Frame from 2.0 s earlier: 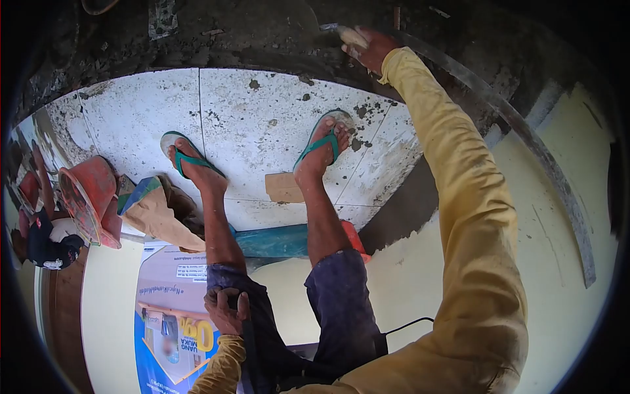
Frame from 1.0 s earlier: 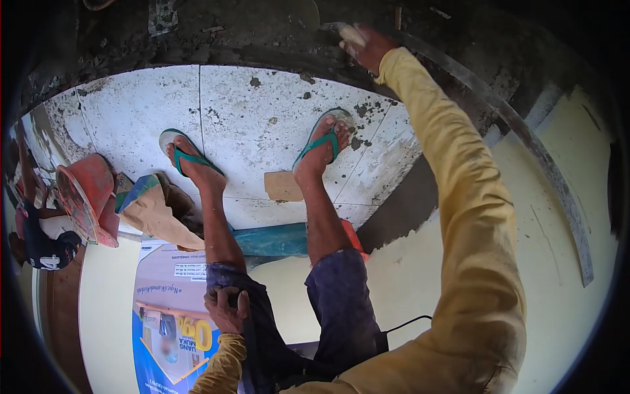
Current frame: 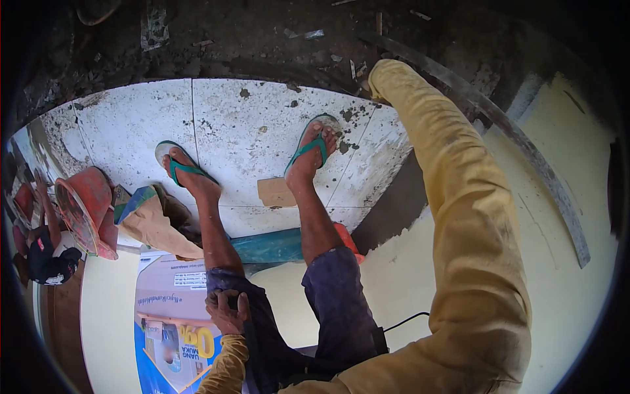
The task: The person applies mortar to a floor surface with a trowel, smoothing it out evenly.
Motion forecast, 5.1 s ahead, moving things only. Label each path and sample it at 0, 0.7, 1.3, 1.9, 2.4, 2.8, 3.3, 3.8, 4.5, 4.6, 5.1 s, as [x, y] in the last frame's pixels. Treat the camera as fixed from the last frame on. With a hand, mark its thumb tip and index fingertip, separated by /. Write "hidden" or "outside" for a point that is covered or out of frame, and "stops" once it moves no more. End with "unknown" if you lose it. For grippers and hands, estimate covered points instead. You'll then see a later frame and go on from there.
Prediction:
steel trowel with wooden handle: [354, 89] [371, 85] [341, 90] [328, 80] [342, 87] [379, 105] [337, 88] [332, 85] [363, 93] [375, 101] [381, 97]
right hand: [380, 102]/[371, 79] [392, 94]/[390, 71] [371, 100]/[362, 83] [359, 91]/[352, 72] [367, 100]/[357, 84] [408, 111]/[397, 93] [365, 101]/[356, 77] [362, 100]/[355, 72] [386, 104]/[378, 80] [396, 109]/[387, 85] [402, 110]/[396, 89]

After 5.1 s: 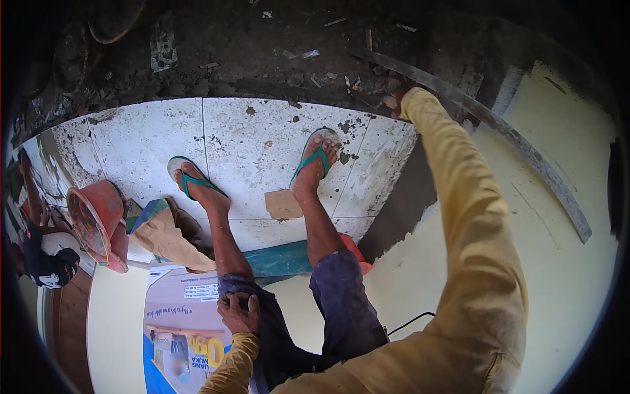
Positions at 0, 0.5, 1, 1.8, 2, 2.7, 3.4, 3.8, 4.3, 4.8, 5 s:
steel trowel with wooden handle: [374, 107] [350, 114] [386, 123] [391, 112] [399, 160] [367, 233] [383, 228] [387, 200] [338, 191] [303, 226] [302, 238]
long metal straightedge: [496, 121] [496, 121] [496, 121] [496, 121] [496, 121] [488, 136] [506, 23] [513, 32] stops
left hand: [253, 299]/[245, 297] [252, 299]/[243, 300] [251, 301]/[242, 300] [263, 300]/[248, 296] [345, 263]/[327, 235] [536, 175]/[542, 155] [559, 79]/[559, 51] [239, 240]/[227, 224] [251, 334]/[223, 308] [211, 342]/[188, 311] [212, 347]/[189, 317]
right hand: [394, 118]/[388, 99] [375, 123]/[369, 107] [402, 131]/[407, 127] [401, 139]/[409, 127] [402, 190]/[413, 179] [366, 259]/[366, 255] [383, 253]/[380, 250] [384, 232]/[391, 216] [323, 229]/[331, 214] [279, 256]/[282, 245] [279, 261]/[276, 253]

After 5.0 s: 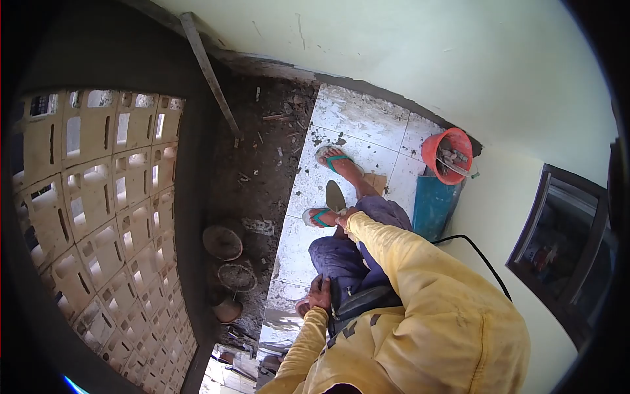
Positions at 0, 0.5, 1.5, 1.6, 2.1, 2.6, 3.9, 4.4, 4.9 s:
steel trowel with wooden handle: [337, 202] [321, 196] [234, 219] [223, 241] [223, 233] [225, 243] [266, 130] [303, 110] [263, 148]
left hand: [327, 279]/[320, 276] [335, 272]/[326, 273] [303, 276]/[306, 275] [296, 279]/[299, 279] [278, 269]/[284, 270] [274, 266]/[281, 267] [340, 222]/[338, 224] [356, 212]/[352, 215] [310, 248]/[305, 252]
right hand: [336, 220]/[344, 218] [337, 218]/[334, 206] [245, 208]/[241, 208] [233, 234]/[228, 230] [231, 227]/[226, 223] [229, 238]/[228, 236] [274, 127]/[270, 117] [308, 101]/[302, 96] [273, 144]/[265, 139]

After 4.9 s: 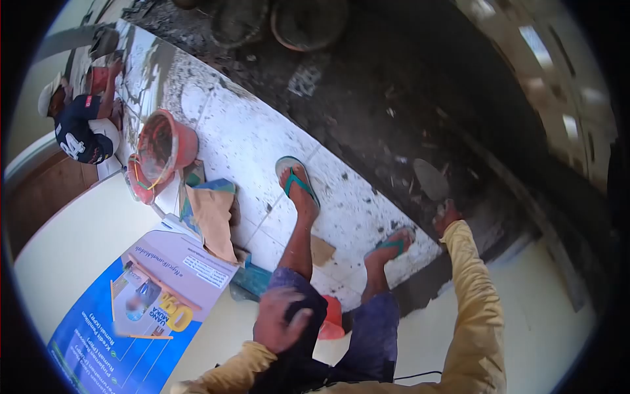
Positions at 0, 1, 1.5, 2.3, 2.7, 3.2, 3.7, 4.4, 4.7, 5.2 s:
steel trowel with wooden handle: [434, 187] [314, 31] [298, 23] [439, 207] [444, 239] [435, 240] [436, 234] [431, 236] [435, 240] [428, 203]
left hand: [308, 312]/[300, 299] [311, 212]/[313, 199] [330, 229]/[328, 216] [347, 275]/[345, 265] [332, 293]/[326, 283] [318, 297]/[311, 272] [320, 297]/[314, 270] [321, 294]/[313, 268] [327, 287]/[318, 271] [337, 277]/[334, 261]
right hand: [434, 212]/[442, 198] [319, 44]/[323, 43] [300, 39]/[304, 40] [440, 233]/[446, 221] [448, 251]/[452, 244] [430, 266]/[432, 256] [440, 248]/[446, 243] [427, 265]/[430, 248] [436, 260]/[440, 246] [430, 227]/[430, 213]

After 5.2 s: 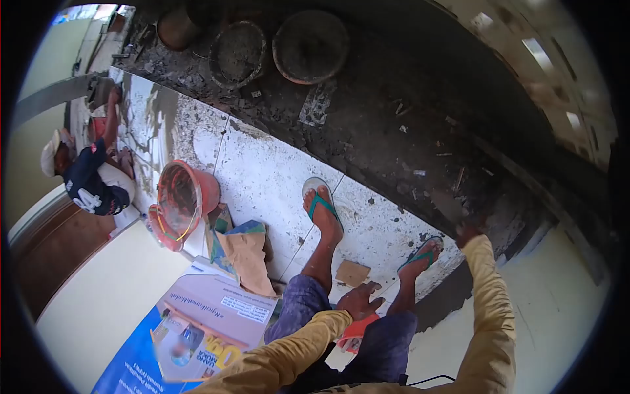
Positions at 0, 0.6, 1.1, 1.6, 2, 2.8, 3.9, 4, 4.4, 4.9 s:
steel trowel with wooden handle: [452, 212] [300, 50] [302, 55] [304, 57] [352, 123] [470, 228] [470, 248] [465, 240] [461, 240] [466, 252]
left hand: [381, 300]/[377, 286] [355, 261]/[351, 245] [341, 246]/[338, 230] [358, 260]/[354, 246] [369, 278]/[365, 266] [331, 308]/[329, 295] [339, 318]/[337, 313] stops
right hand: [457, 235]/[455, 221] [313, 66]/[319, 60] [305, 60]/[310, 64] [311, 73]/[314, 72] [357, 171]/[362, 152] [466, 232]/[462, 229] [464, 255]/[459, 253] [462, 247]/[457, 245] [458, 242]/[453, 242] [458, 261]/[453, 257]

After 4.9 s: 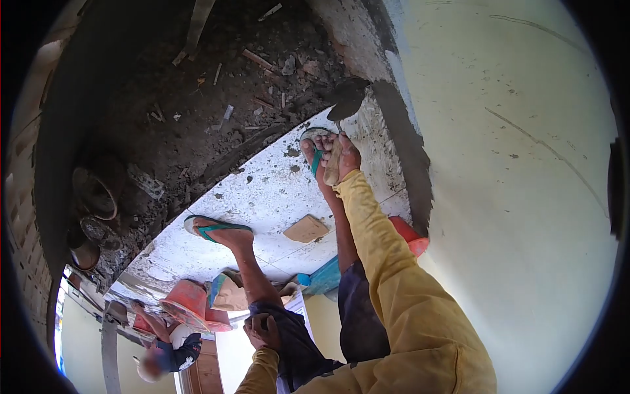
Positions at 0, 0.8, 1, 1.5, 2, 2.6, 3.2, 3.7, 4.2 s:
steel trowel with wooden handle: [342, 111] [313, 98] [320, 92] [266, 113] [335, 96] [322, 118] [360, 124] [360, 118] [341, 115]
right hand: [343, 134]/[334, 137] [305, 97]/[299, 106] [305, 96]/[299, 101] [253, 111]/[253, 114] [335, 102]/[331, 110] [331, 131]/[326, 138] [366, 155]/[380, 144] [359, 155]/[374, 147] [337, 140]/[337, 140]

